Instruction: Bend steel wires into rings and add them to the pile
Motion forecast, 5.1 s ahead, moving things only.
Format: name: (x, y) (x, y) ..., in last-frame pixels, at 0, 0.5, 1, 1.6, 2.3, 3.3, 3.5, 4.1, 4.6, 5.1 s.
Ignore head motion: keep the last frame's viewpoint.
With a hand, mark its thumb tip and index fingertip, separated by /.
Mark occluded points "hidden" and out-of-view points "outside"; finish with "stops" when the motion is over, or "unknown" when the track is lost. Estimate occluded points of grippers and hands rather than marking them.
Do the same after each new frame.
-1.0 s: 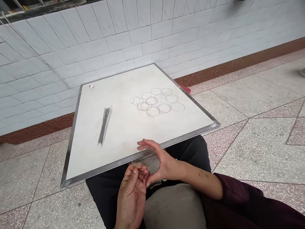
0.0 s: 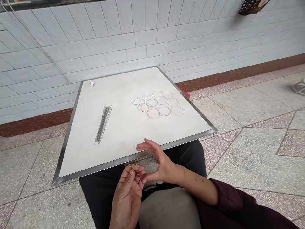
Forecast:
steel wire ring: (140, 161) (138, 159) (138, 160) (138, 160) (135, 158) (132, 157) (133, 157) (134, 159) (136, 165) (142, 172)
left hand: (132, 169)/(132, 168) (132, 168)/(132, 167) (134, 172)/(136, 160) (132, 169)/(133, 164) (131, 170)/(130, 164) (130, 169)/(131, 168) (130, 168)/(130, 168) (129, 167)/(128, 168) (130, 172)/(128, 173) (136, 176)/(135, 177)
right hand: (145, 188)/(146, 140) (148, 150)/(146, 147) (147, 151)/(146, 148) (147, 151)/(146, 148) (147, 165)/(145, 150) (146, 168)/(143, 160) (143, 172)/(141, 168) (146, 165)/(146, 165) (146, 162)/(147, 162) (146, 162)/(142, 158)

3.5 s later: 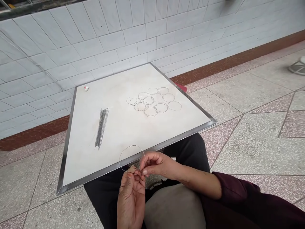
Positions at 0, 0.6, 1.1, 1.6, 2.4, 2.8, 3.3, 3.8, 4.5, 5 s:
steel wire ring: (132, 159) (134, 161) (136, 167) (143, 173) (152, 180) (153, 180) (154, 181) (156, 181) (151, 183) (139, 170)
left hand: (130, 171)/(131, 170) (129, 170)/(128, 171) (130, 175)/(129, 176) (136, 179)/(136, 180) (143, 180)/(145, 183) (145, 180)/(146, 181) (146, 181)/(148, 182) (147, 182)/(150, 183) (143, 184)/(145, 186) (133, 178)/(134, 182)
right hand: (143, 174)/(142, 170) (145, 166)/(146, 166) (146, 163)/(147, 162) (146, 163)/(141, 159) (141, 175)/(139, 177) (142, 174)/(140, 177) (144, 174)/(141, 179) (146, 181)/(140, 182) (141, 173)/(139, 176) (141, 165)/(139, 158)

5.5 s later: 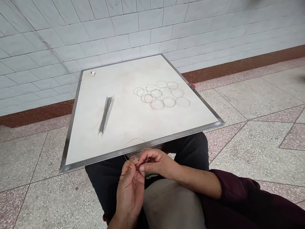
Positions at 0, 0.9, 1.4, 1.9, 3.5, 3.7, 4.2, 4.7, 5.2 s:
steel wire ring: (136, 152) (135, 153) (134, 153) (135, 148) (176, 109) stops
left hand: (132, 162)/(133, 163) (133, 165)/(134, 163) (135, 167)/(134, 166) (134, 159)/(135, 158) unknown
right hand: (140, 171)/(140, 166) (143, 171)/(142, 168) (145, 165)/(145, 165) (149, 147)/(147, 148) (182, 112)/(184, 113) (182, 114)/(183, 113) (179, 113)/(178, 109) (181, 114)/(178, 110) (173, 116)/(179, 101)

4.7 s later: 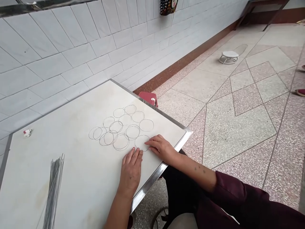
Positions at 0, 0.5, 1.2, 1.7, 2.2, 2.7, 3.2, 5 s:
left hand: (138, 160)/(144, 151) (136, 161)/(144, 150) (138, 162)/(144, 149) (142, 161)/(144, 147) (140, 151)/(140, 139) (138, 152)/(141, 143) (135, 153)/(136, 143) outside
right hand: (150, 147)/(145, 144) (144, 153)/(141, 134) (144, 150)/(142, 135) (146, 149)/(142, 139) (146, 150)/(142, 137) (146, 149)/(142, 137) (146, 149)/(143, 136) (128, 223)/(119, 225)

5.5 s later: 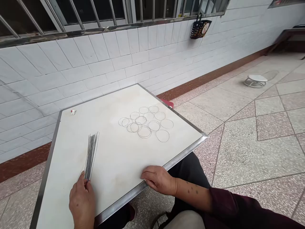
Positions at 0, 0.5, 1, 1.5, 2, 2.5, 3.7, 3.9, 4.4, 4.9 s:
steel wire ring: (163, 135) (163, 135) (164, 135) (165, 135) (164, 138) (162, 142) (161, 146) (160, 146) (158, 142) (158, 142)
left hand: (88, 180)/(83, 173) (94, 175)/(89, 169) (130, 172)/(130, 166) (129, 171)/(130, 167) (129, 171)/(130, 166) (142, 158)/(142, 155) (156, 141)/(152, 136) (155, 140)/(151, 135) (154, 141)/(148, 134) (152, 140)/(145, 134)
right hand: (146, 180)/(140, 180) (147, 179)/(141, 179) (160, 142)/(156, 143) (158, 134)/(158, 139) (157, 134)/(159, 136) (159, 135)/(159, 137) (158, 140)/(157, 140) (159, 138)/(158, 139) (161, 137)/(160, 136) (162, 138)/(161, 137)

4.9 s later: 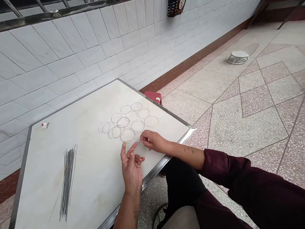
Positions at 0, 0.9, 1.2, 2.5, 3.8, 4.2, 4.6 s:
steel wire ring: (141, 149) (140, 146) (144, 141) (150, 135) stops
left hand: (132, 151)/(125, 143) (132, 153)/(130, 147) (136, 153)/(134, 147) (140, 164)/(140, 158) (77, 184)/(72, 179) (80, 180)/(75, 175) (83, 181)/(77, 176)
right hand: (144, 143)/(143, 142) (144, 141)/(145, 141) (150, 136)/(149, 136) (154, 141)/(152, 139) (152, 176)/(147, 174) (152, 172)/(147, 172) (151, 172)/(147, 172)

